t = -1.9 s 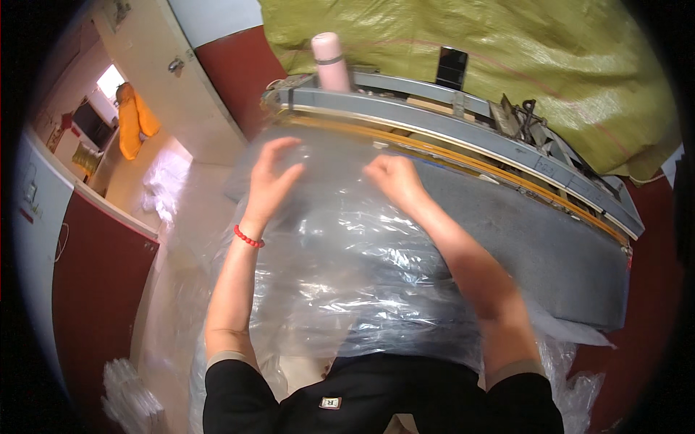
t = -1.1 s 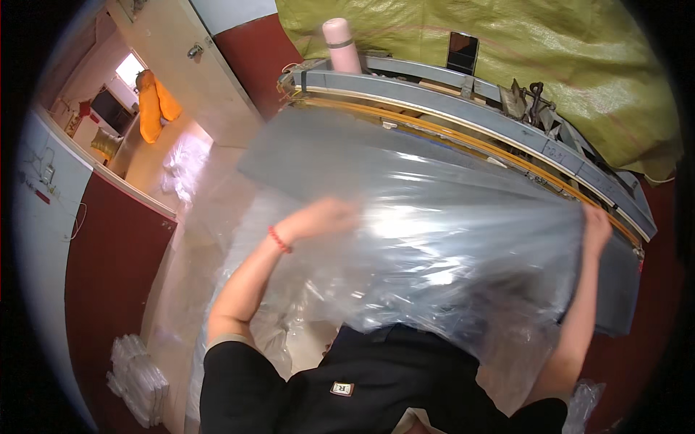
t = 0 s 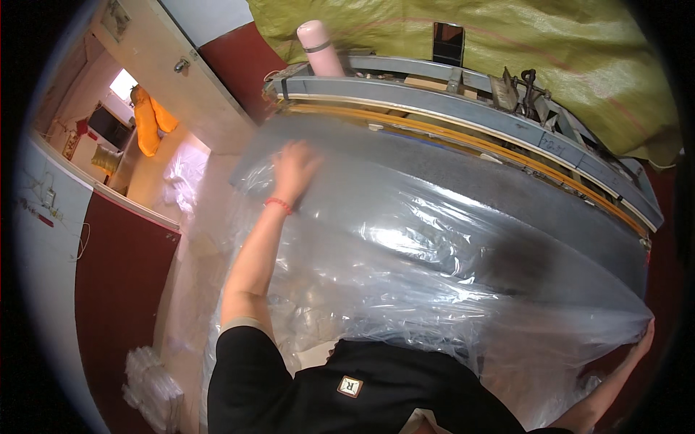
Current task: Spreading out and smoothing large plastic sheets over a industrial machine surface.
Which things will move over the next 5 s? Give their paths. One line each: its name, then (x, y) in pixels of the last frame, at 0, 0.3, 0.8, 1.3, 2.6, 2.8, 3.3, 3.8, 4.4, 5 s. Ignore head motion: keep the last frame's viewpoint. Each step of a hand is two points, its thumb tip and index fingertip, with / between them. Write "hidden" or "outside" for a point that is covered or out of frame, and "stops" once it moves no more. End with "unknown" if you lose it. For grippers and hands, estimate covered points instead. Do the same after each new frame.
large clear plastic sheet: (424, 260) (427, 262) (483, 239) (489, 236) (439, 268) (452, 284) (482, 287) (434, 263) (422, 268) (437, 278)
left hand: (321, 162)/(314, 152) (323, 154)/(317, 146) (288, 114)/(289, 119) (286, 109)/(287, 117) (323, 237)/(318, 210) (375, 238)/(373, 212) (476, 215)/(481, 205) (342, 221)/(342, 188) (318, 177)/(312, 179) (327, 174)/(324, 169)
right hand: (653, 320)/(651, 314) (649, 327)/(648, 323) (641, 238)/(639, 241) (645, 243)/(644, 245) (620, 254)/(620, 257) (630, 277)/(630, 282) (628, 278)/(628, 283) (630, 278)/(630, 282) (641, 291)/(639, 290) (657, 312)/(656, 309)

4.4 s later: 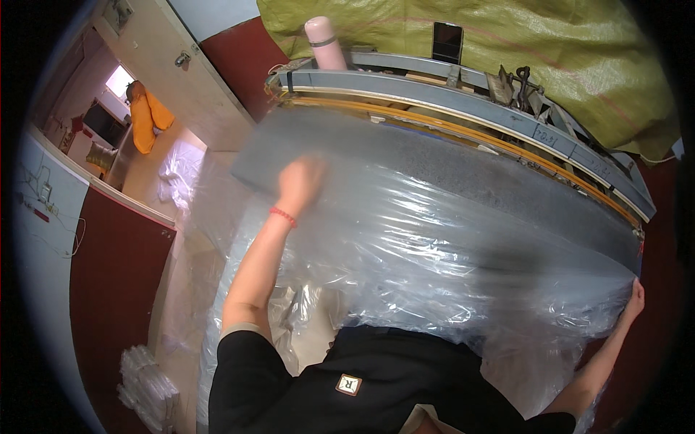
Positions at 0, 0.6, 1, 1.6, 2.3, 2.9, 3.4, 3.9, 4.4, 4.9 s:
large clear plastic sheet: (424, 255) (438, 264) (491, 237) (500, 224) (492, 244) (456, 262) (420, 264) (436, 248) (419, 225) (420, 257)
left hand: (322, 166)/(317, 169) (332, 163)/(328, 159) (310, 113)/(310, 117) (310, 105)/(310, 108) (335, 126)/(329, 138) (439, 180)/(433, 183) (441, 179)/(435, 176) (381, 272)/(394, 273) (231, 114)/(225, 103) (330, 182)/(332, 157)
right hand: (637, 281)/(635, 280) (654, 302)/(653, 299) (643, 242)/(642, 244) (637, 225)/(636, 228) (641, 276)/(641, 274) (539, 216)/(547, 185) (453, 184)/(442, 181) (600, 195)/(597, 191) (638, 261)/(636, 264) (637, 287)/(636, 290)

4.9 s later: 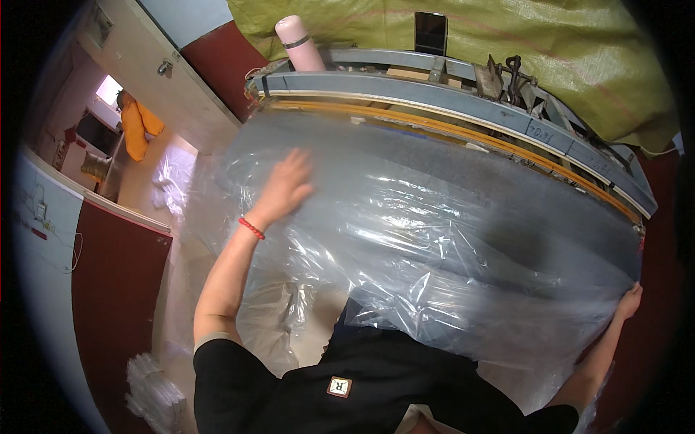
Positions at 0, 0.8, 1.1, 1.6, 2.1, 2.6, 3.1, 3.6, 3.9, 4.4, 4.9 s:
large clear plastic sheet: (413, 255) (431, 255) (470, 243) (485, 227) (471, 231) (400, 224) (434, 254) (445, 254) (439, 276) (450, 283) (450, 281)
left hand: (310, 189)/(311, 163) (332, 146)/(329, 144) (299, 115)/(302, 116) (303, 102)/(301, 109) (296, 109)/(297, 109) (228, 155)/(228, 160) (363, 203)/(359, 164) (422, 177)/(420, 131) (429, 262)/(440, 216) (436, 176)/(432, 172) (437, 163)/(432, 145)
right hand: (637, 282)/(636, 285) (650, 307)/(649, 302) (644, 250)/(641, 249) (636, 216)/(632, 221) (639, 218)/(638, 217) (489, 192)/(493, 194) (592, 316)/(592, 325) (567, 363)/(567, 370) (558, 390)/(555, 396) (562, 382)/(559, 389) (567, 383)/(563, 389)

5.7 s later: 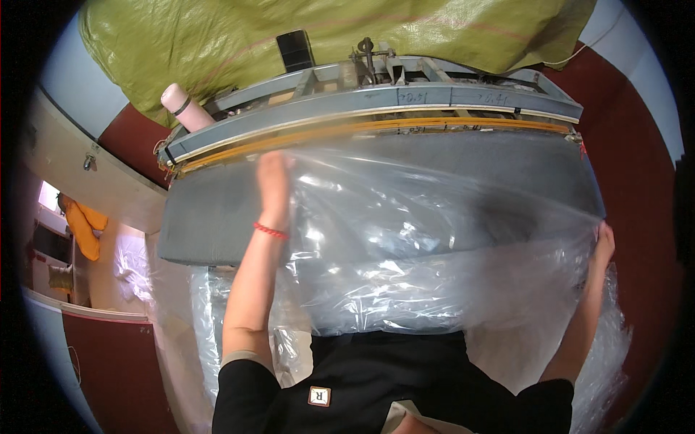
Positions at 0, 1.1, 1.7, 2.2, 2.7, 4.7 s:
large clear plastic sheet: (418, 244) (384, 221) (374, 255) (335, 272) (360, 263) (213, 305)
left hand: (278, 154)/(283, 157) (212, 170)/(218, 168) (286, 202)/(286, 195) (330, 232)/(331, 216) (251, 308)/(257, 302) (122, 343)/(123, 343)
right hand: (603, 224)/(600, 223) (545, 130)/(544, 130) (548, 289)/(553, 292) (303, 181)/(300, 160) (534, 107)/(528, 106) (432, 102)/(430, 98)

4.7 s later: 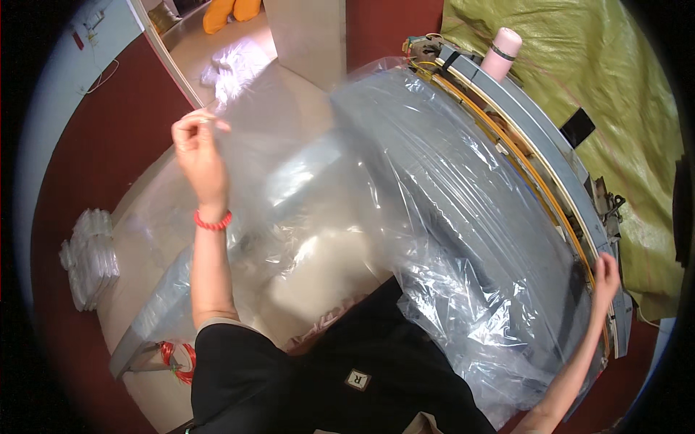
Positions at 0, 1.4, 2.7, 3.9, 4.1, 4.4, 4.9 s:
large clear plastic sheet: (391, 217) (528, 243) (547, 357) (529, 361) (526, 360) (510, 333) (445, 272)
left hand: (208, 119)/(209, 121) (187, 156)/(180, 127) (594, 323)/(588, 324) (548, 307)/(545, 304) (544, 306)/(542, 306) (455, 206)/(460, 215) (451, 177)/(459, 158)
right hand: (601, 261)/(601, 256) (636, 254)/(639, 250) (576, 365)/(603, 346) (583, 376)/(582, 382) (582, 376)/(582, 377) (583, 383)/(584, 384) (584, 380)/(581, 384)

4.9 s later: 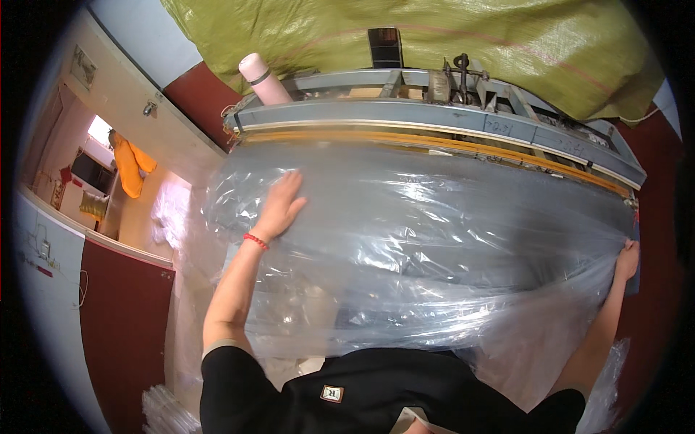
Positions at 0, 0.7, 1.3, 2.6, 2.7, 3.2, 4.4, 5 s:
large clear plastic sheet: (413, 255) (421, 254) (448, 236) (385, 251) (397, 247) (418, 262) (428, 238) (435, 245)
left hand: (304, 202)/(302, 181) (313, 157)/(306, 154) (274, 135)/(275, 142) (255, 200)/(250, 194) (262, 206)/(255, 196) (316, 217)/(302, 187) (279, 135)/(281, 139) (280, 139)/(280, 140)
right hand: (630, 239)/(631, 245) (652, 254)/(649, 250) (614, 184)/(612, 188) (533, 189)/(535, 193) (556, 192)/(557, 198) (615, 239)/(615, 245) (605, 181)/(605, 185) (619, 190)/(623, 188)

